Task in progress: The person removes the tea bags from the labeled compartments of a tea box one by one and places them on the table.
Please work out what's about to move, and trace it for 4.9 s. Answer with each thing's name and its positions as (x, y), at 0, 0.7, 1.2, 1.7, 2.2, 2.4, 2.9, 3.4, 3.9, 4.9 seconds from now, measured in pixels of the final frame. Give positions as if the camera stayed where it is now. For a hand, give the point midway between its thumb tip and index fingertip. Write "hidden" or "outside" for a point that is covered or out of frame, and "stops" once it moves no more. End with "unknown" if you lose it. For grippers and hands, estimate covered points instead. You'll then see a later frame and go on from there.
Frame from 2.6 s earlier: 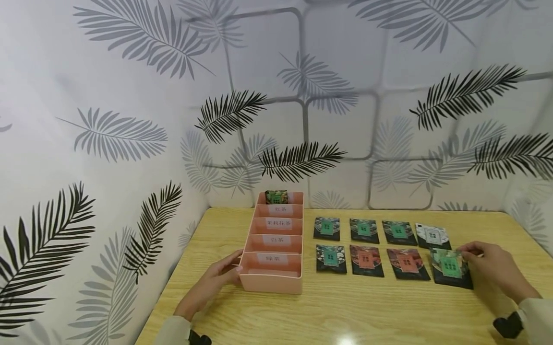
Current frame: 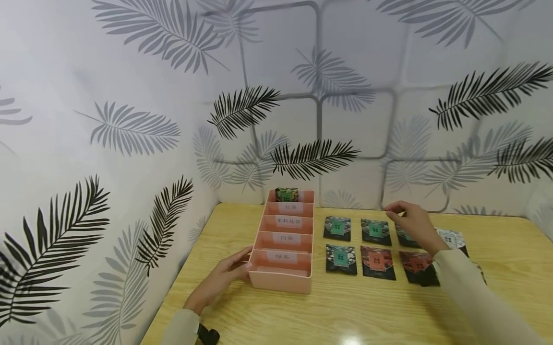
green and black tea bag: (287, 196) (287, 196) (287, 196) (287, 196) (287, 194) (287, 195) (288, 196) (292, 195) (298, 189) (318, 197)
right hand: (378, 208) (339, 199) (316, 195) (298, 189) (292, 186) (293, 187) (294, 191) (297, 182) (303, 177) (325, 183)

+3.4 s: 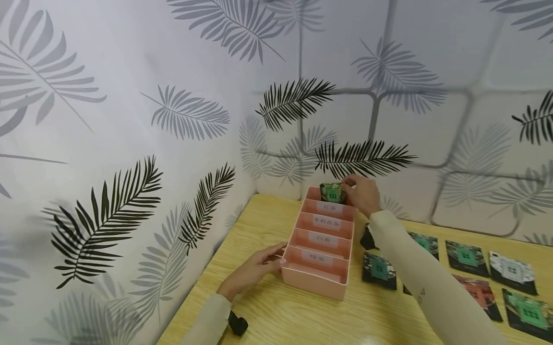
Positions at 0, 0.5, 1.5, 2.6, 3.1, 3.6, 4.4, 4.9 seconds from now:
green and black tea bag: (333, 196) (341, 191) (364, 201) (386, 235) (391, 253) (391, 273) (387, 303) (384, 311)
right hand: (338, 183) (346, 178) (372, 187) (395, 217) (400, 234) (400, 252) (396, 277) (394, 285)

